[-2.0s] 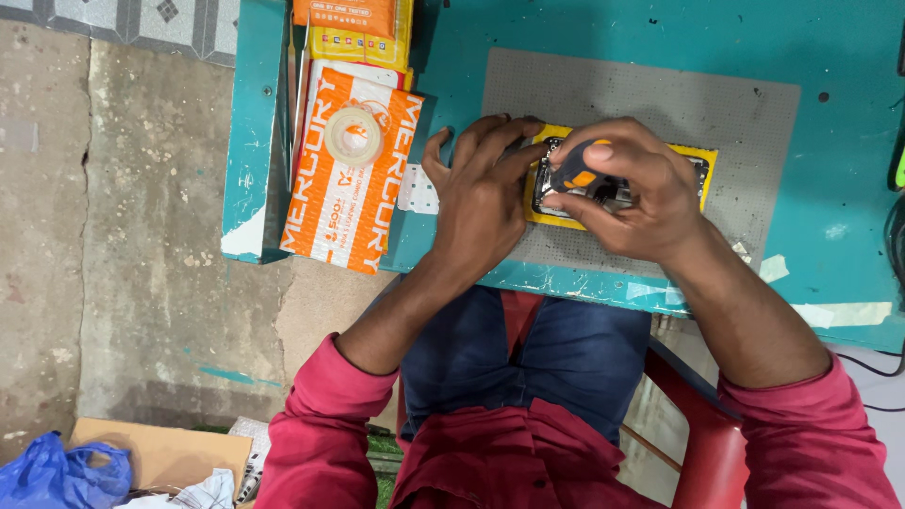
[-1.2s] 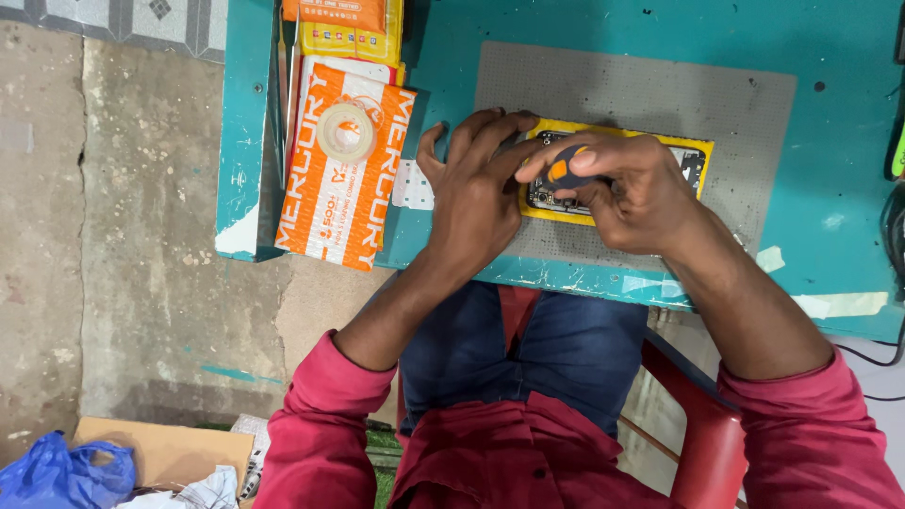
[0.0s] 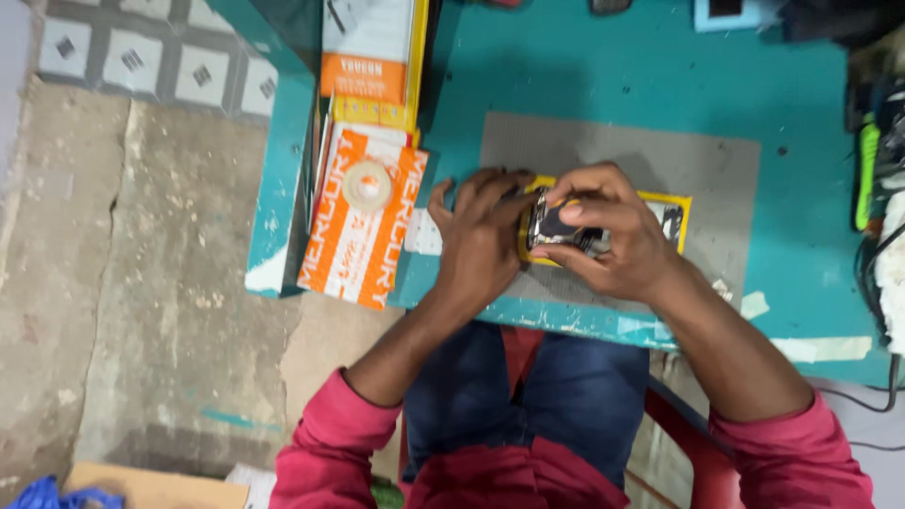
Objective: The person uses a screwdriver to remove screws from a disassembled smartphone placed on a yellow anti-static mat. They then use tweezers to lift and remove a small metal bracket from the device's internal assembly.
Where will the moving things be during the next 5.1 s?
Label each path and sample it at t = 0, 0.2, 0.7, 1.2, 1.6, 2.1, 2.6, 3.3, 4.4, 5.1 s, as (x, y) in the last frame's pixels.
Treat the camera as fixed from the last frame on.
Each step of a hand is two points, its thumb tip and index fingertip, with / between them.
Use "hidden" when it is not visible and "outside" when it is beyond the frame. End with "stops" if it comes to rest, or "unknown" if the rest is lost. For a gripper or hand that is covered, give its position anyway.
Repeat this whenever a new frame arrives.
right hand: (537, 250)/(563, 207) (552, 241)/(562, 203) (553, 251)/(558, 221) (546, 262)/(557, 227) (552, 254)/(563, 223) (538, 255)/(567, 207) (542, 241)/(565, 196) (543, 257)/(577, 200) (544, 239)/(581, 182) (549, 251)/(561, 197)

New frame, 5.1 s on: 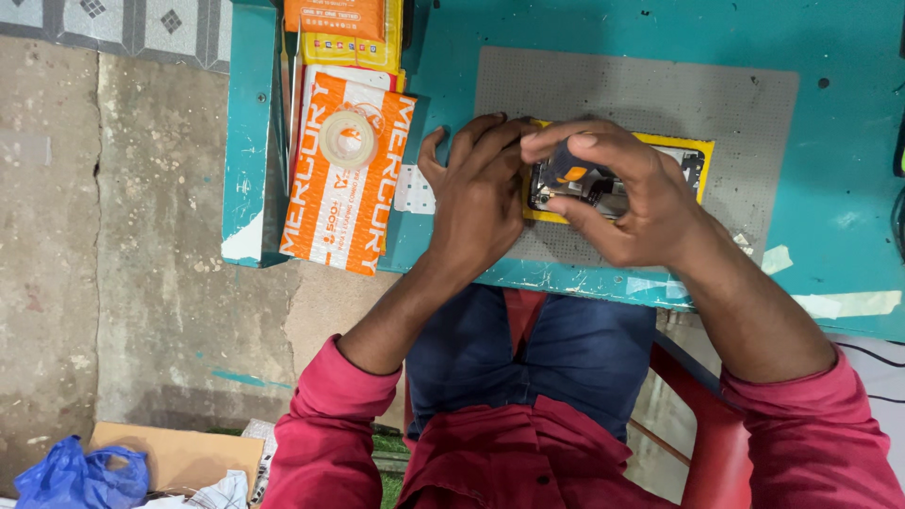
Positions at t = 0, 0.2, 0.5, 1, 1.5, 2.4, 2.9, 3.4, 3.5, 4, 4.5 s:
black and orange screwdriver: (567, 168) (568, 160) (570, 170) (630, 106) (611, 107) (635, 86) (636, 84) (695, 53) (705, 53) (710, 64) (716, 74)
left hand: (516, 174)/(536, 144) (518, 173)/(538, 142) (515, 175)/(536, 144) (524, 168)/(534, 144) (526, 170)/(534, 144) (538, 175)/(534, 144) (535, 176)/(541, 138) (547, 227)/(537, 141) (545, 232)/(537, 144) (545, 245)/(537, 156) (543, 233)/(559, 154)
right hand: (551, 211)/(566, 150) (546, 184)/(569, 116) (540, 197)/(584, 137) (601, 125)/(695, 53) (582, 128)/(656, 65) (606, 104)/(694, 36) (606, 103)/(691, 45) (683, 72)/outside (697, 65)/outside (706, 50)/(735, 29) (718, 58)/(745, 39)

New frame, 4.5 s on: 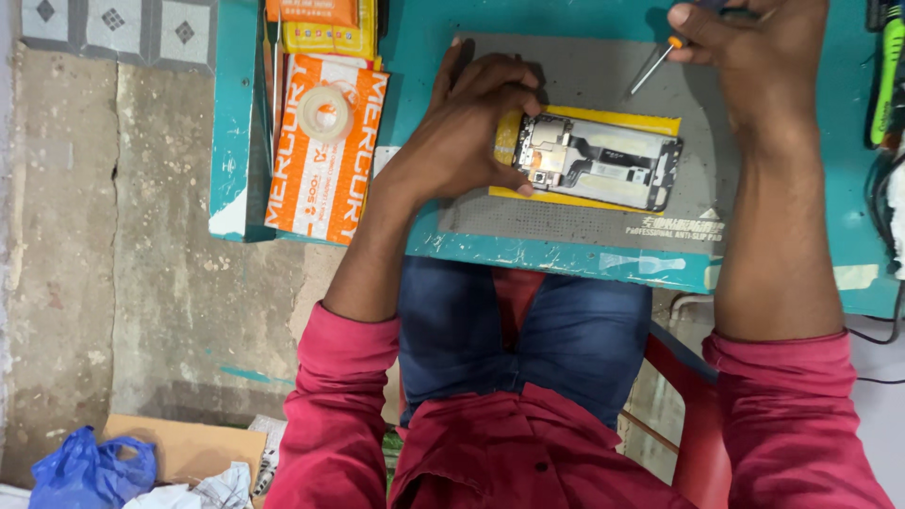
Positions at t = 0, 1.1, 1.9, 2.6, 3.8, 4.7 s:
disassembled smartphone: (598, 163) (588, 144) (576, 131) (585, 130) stops
left hand: (521, 198)/(532, 118) (526, 193)/(515, 107) (529, 181)/(514, 112) stops
right hand: (682, 13)/outside (656, 54)/outside (571, 90)/(551, 103) (566, 89)/(551, 103) (562, 92)/(543, 107) (560, 93)/(541, 104)

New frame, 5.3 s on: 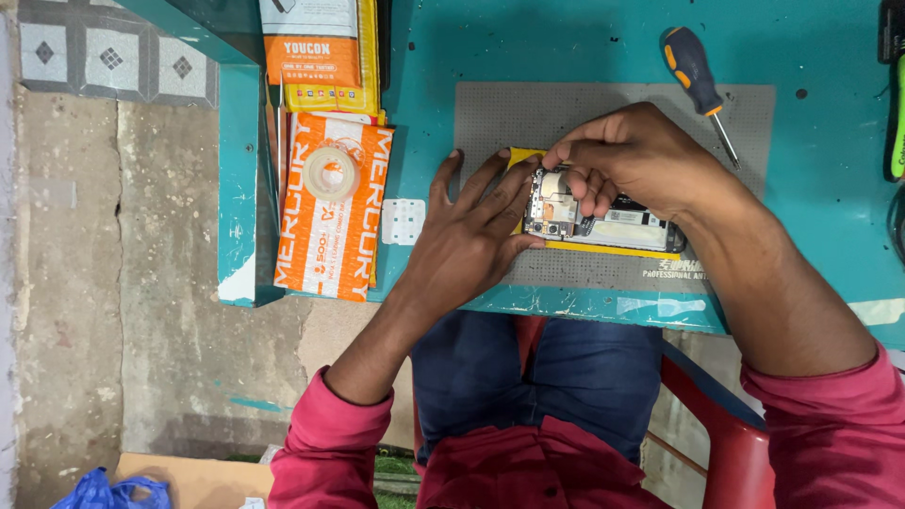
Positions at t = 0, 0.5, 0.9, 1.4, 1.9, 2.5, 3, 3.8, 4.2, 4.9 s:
black and orange screwdriver: (706, 96) (706, 96) (706, 96) (706, 96) (706, 96) (706, 96) (706, 96) (713, 95) (706, 106) (572, 150)
right hand: (569, 153)/(552, 162) (567, 153)/(552, 163) (568, 155)/(552, 163) (571, 157)/(555, 163) (568, 157)/(554, 162) (561, 157)/(552, 167) (591, 142)/(581, 144) (691, 123)/(711, 116) (710, 82)/(705, 102) (565, 172)/(604, 106)

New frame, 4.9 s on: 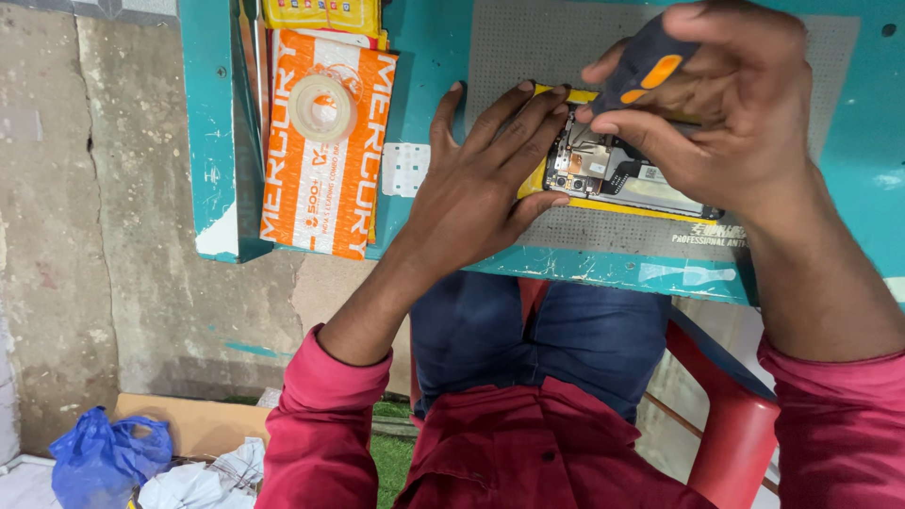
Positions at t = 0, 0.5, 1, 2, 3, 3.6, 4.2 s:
black and orange screwdriver: (626, 82) (630, 83) (630, 85) (621, 114) (610, 120) (595, 120) (598, 114)
right hand: (604, 112)/(677, 20) (600, 112)/(682, 32) (599, 115)/(681, 40) (608, 142)/(634, 74) (584, 161)/(634, 89) (590, 160)/(623, 89) (580, 152)/(625, 62)

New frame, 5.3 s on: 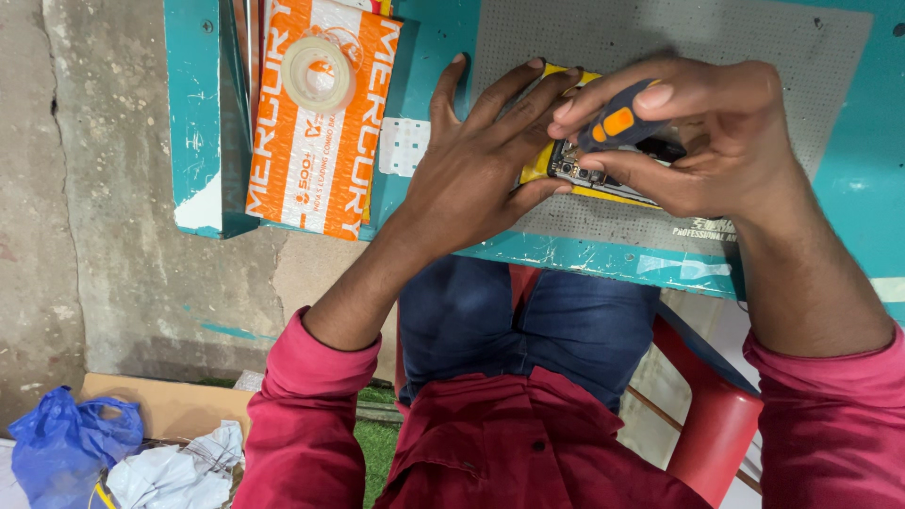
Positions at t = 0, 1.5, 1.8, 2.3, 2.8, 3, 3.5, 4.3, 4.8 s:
black and orange screwdriver: (611, 126) (793, 8) outside (794, 6) (815, 40) stops
metal tweezers: (254, 47) (254, 47) (254, 47) (234, 25) (391, 147) (446, 189) (569, 285) (645, 271) (629, 254)
left hand: (568, 195)/(569, 122) (529, 146)/(541, 101) (515, 152)/(535, 123) (221, 69)/(196, 41) unknown
right hand: (587, 165)/(613, 99) (782, 34)/(779, 35) (807, 20)/(809, 21) outside outside/(822, 5) outside/(819, 13) (561, 284)/(581, 263) (634, 278)/(650, 258) (618, 247)/(630, 237)

